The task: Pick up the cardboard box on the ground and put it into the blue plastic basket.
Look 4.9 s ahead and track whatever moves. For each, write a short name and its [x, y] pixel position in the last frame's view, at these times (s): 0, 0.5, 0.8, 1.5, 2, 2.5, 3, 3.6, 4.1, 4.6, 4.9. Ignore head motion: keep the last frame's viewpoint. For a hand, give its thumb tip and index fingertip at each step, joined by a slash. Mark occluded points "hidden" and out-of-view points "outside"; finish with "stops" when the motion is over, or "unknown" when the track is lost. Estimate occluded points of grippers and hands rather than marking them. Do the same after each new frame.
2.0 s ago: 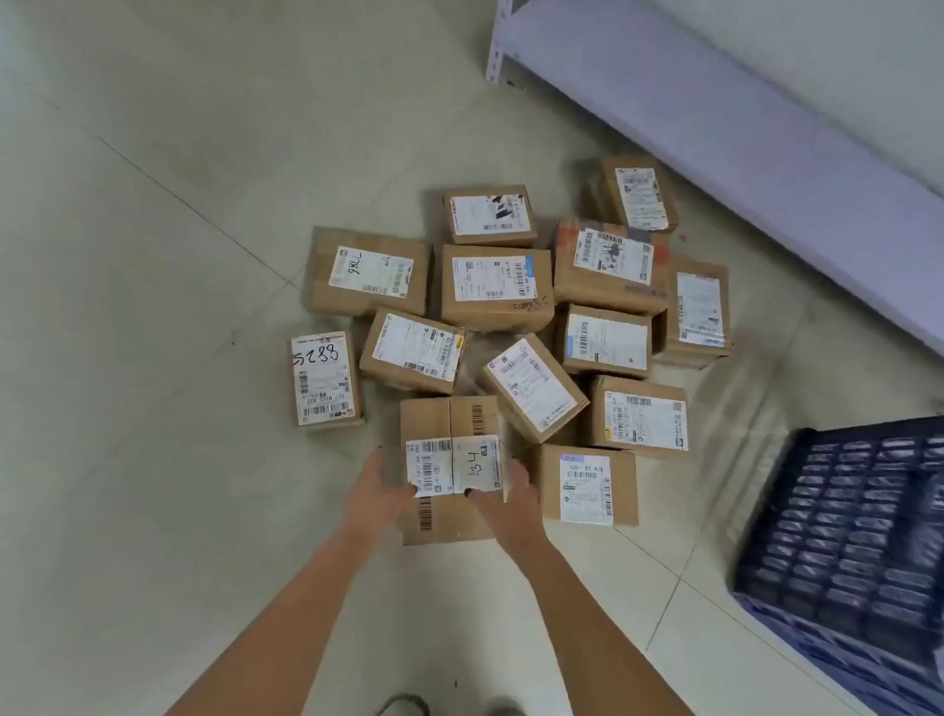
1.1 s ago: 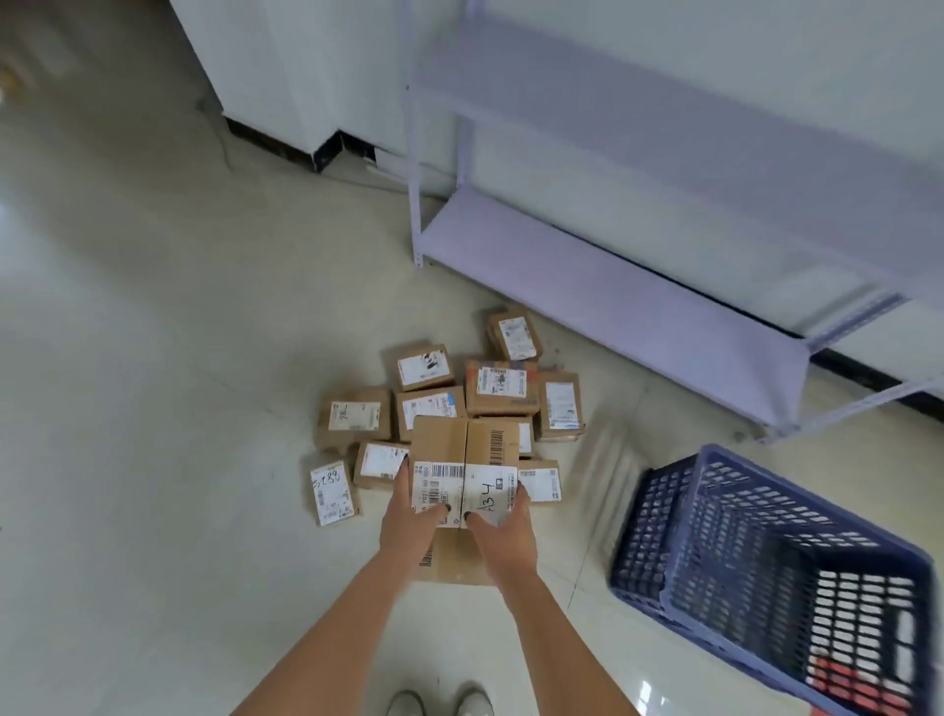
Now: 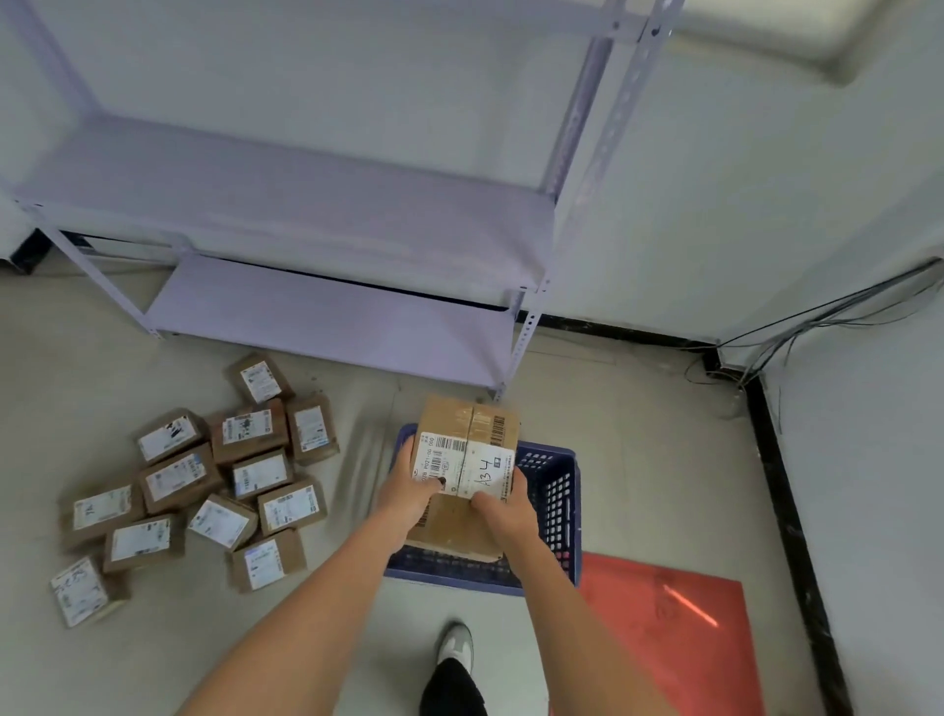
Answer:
cardboard box marked 134: [462, 475] [476, 481] [463, 494] [431, 486] [430, 486] [420, 484] stops
left hand: [437, 485]/[423, 435] [448, 483]/[441, 447] [441, 493]/[433, 467] [423, 494]/[411, 471] [419, 491]/[414, 472] [408, 476]/[410, 459] [348, 455]/[345, 425] [247, 420]/[247, 399] [197, 423]/[202, 399] [233, 446]/[228, 434] [222, 442]/[218, 428]
right hand: [472, 496]/[501, 466] [485, 498]/[500, 476] [474, 512]/[488, 491] [433, 495]/[448, 479] [434, 495]/[443, 481] [427, 488]/[437, 470] [375, 458]/[398, 415] [254, 407]/[287, 370] [209, 426]/[241, 397] [254, 445]/[270, 422] [265, 444]/[274, 429]

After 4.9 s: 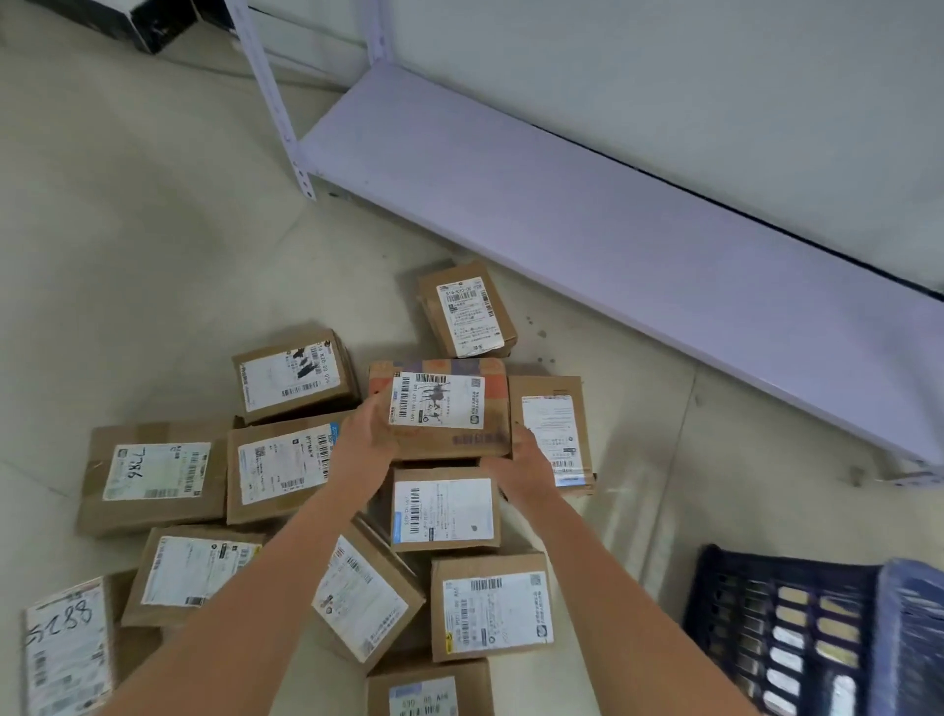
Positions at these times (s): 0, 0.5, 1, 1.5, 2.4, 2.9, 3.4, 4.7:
cardboard box with orange and purple tape: [440, 407] [441, 408] [504, 401] hidden hidden outside outside outside
left hand: [399, 428]/[394, 393] [417, 445]/[383, 397] [452, 436]/[384, 353] unknown
right hand: [483, 462]/[495, 427] [468, 451]/[494, 431] [603, 486]/[625, 491] unknown

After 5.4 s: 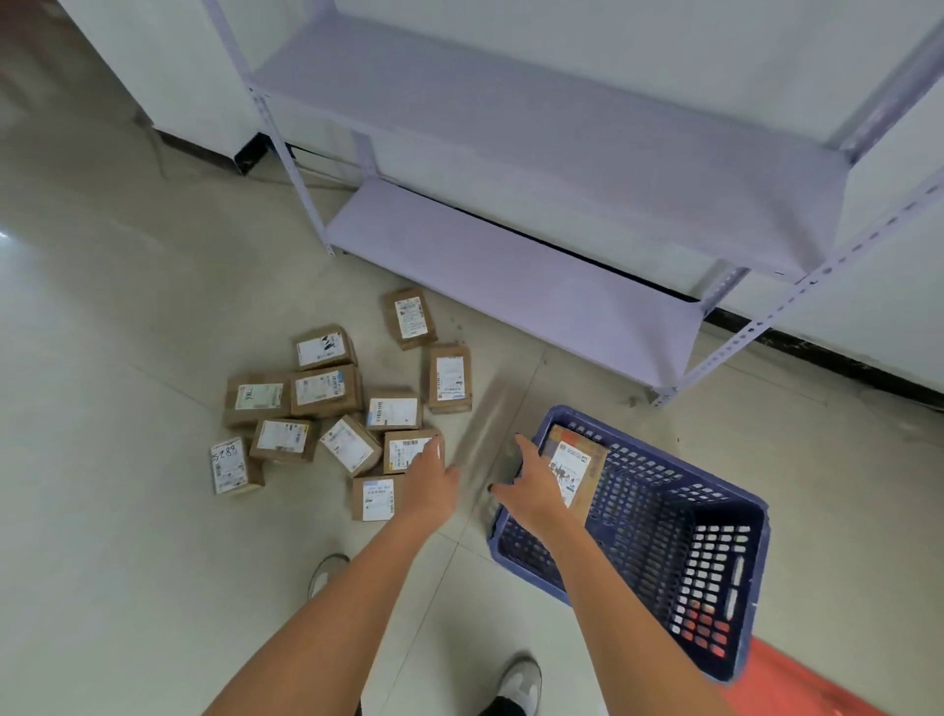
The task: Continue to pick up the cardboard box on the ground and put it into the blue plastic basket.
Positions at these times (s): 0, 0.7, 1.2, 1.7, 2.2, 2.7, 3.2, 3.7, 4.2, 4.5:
cardboard box with blue-corner label and handwriting: [325, 390] [325, 390] [325, 390] [329, 390] [338, 370] [449, 369] [649, 470] [697, 526] [645, 527] [615, 513]
left hand: [448, 464]/[435, 433] [329, 390]/[333, 372] [298, 413]/[294, 402] [305, 411]/[294, 397] [321, 366]/[298, 355] [435, 359]/[415, 311] [669, 448]/[634, 384] [709, 527]/[686, 487] [627, 523]/[622, 492] [606, 519]/[594, 486]
right hand: [490, 484]/[515, 431] [352, 393]/[386, 374] [328, 404]/[349, 386] [337, 403]/[348, 388] [335, 394]/[365, 377] [458, 399]/[507, 409] [675, 512]/[689, 506] [711, 553]/[732, 541] [660, 543]/[681, 533] [625, 531]/[644, 518]

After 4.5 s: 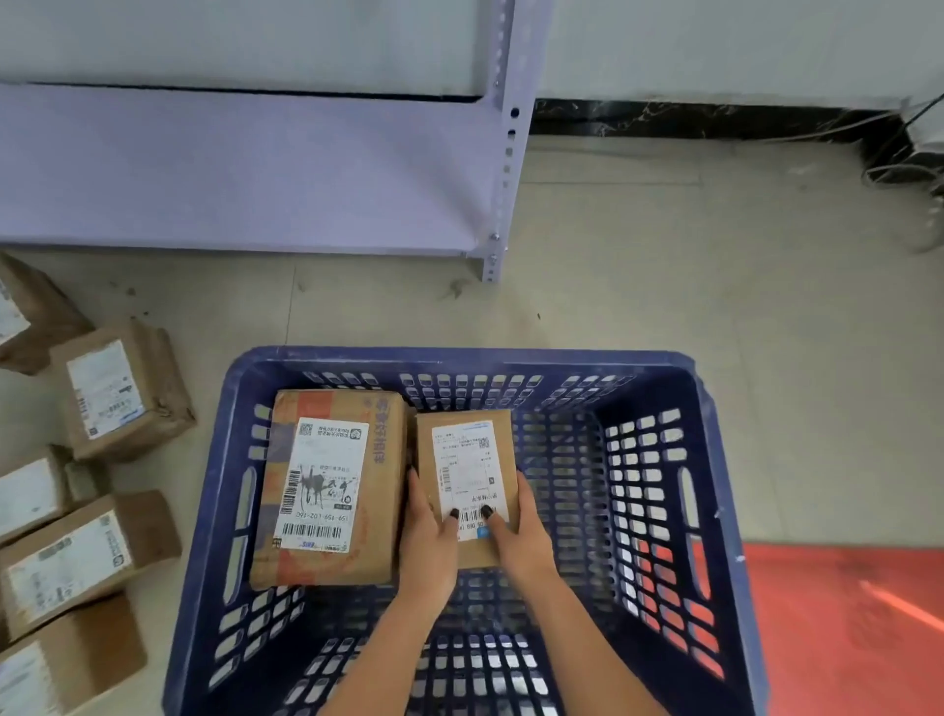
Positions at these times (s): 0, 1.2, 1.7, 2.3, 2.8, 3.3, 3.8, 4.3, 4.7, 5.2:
cardboard box with blue-corner label and handwriting: [468, 484] [455, 468] stops
tall cardboard box with large white label: [115, 390] [115, 390] [115, 390] [115, 390] [115, 390] [115, 390] [109, 385] [34, 366] outside outside
left hand: [448, 512]/[408, 461] [311, 662]/[267, 445] unknown
right hand: [489, 512]/[517, 467] [416, 663]/[498, 472] unknown

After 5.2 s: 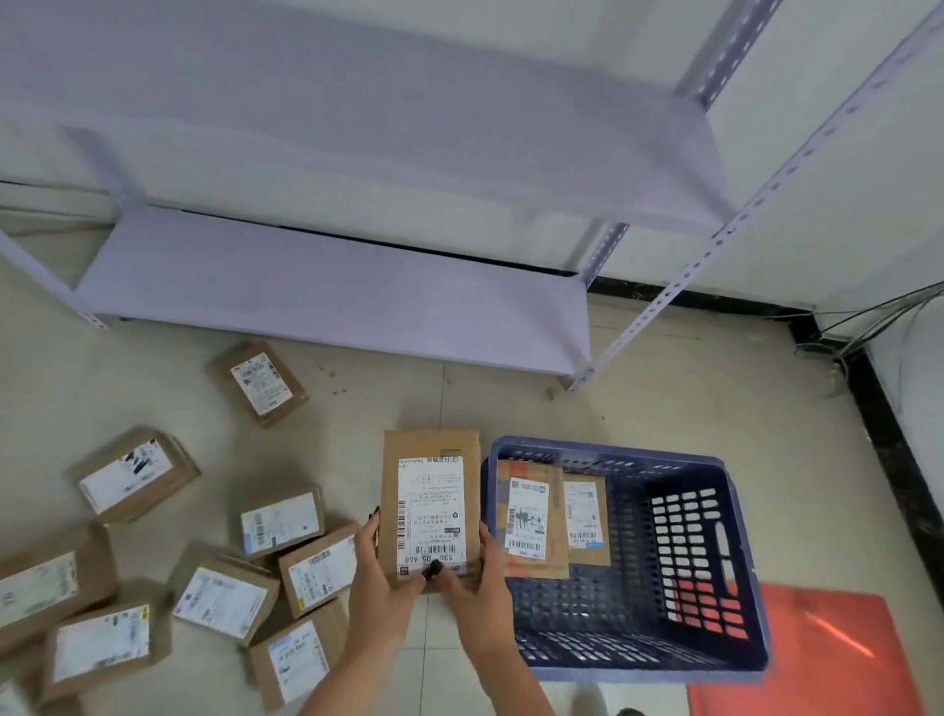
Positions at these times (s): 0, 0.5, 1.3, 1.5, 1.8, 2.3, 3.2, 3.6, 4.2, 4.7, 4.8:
tall cardboard box with large white label: [431, 506] [635, 524] [603, 513] stops
left hand: [429, 570]/[388, 513] [649, 578]/[605, 527] [598, 552]/[566, 512] [587, 548]/[559, 508] [586, 549]/[558, 510] [614, 565]/[590, 522] [481, 694]/[438, 634] [289, 714]/[272, 646] [236, 671]/[228, 624] [300, 610]/[274, 580] [304, 604]/[276, 572]
right hand: [432, 568]/[468, 522] [653, 574]/[661, 536] [622, 554]/[626, 525] [610, 553]/[618, 521] [609, 557]/[619, 523] [630, 565]/[650, 533] [523, 682]/[537, 597] [350, 696]/[380, 609] [286, 657]/[331, 586] [339, 577]/[378, 545] [341, 571]/[373, 547]

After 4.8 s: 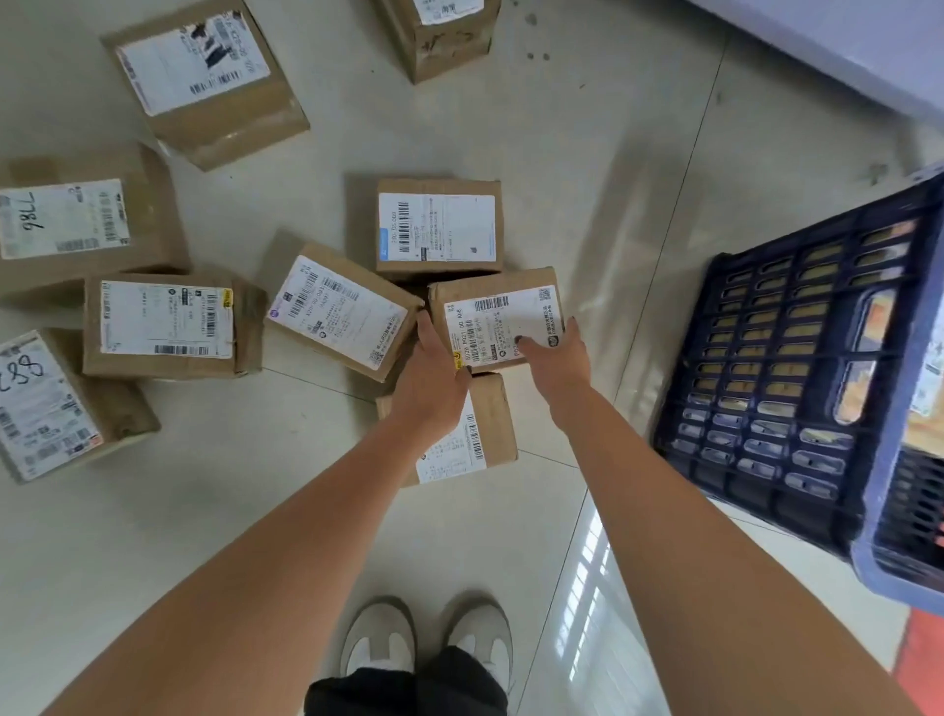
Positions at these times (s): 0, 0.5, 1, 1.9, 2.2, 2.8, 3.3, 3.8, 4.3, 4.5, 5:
small cardboard box with yellow-corner label: [499, 320] [532, 316] outside outside outside outside outside outside stops
left hand: [461, 367]/[422, 310] [494, 347]/[440, 268] unknown
right hand: [521, 339]/[563, 322] [572, 336]/[591, 352] outside outside outside outside outside outside outside outside unknown

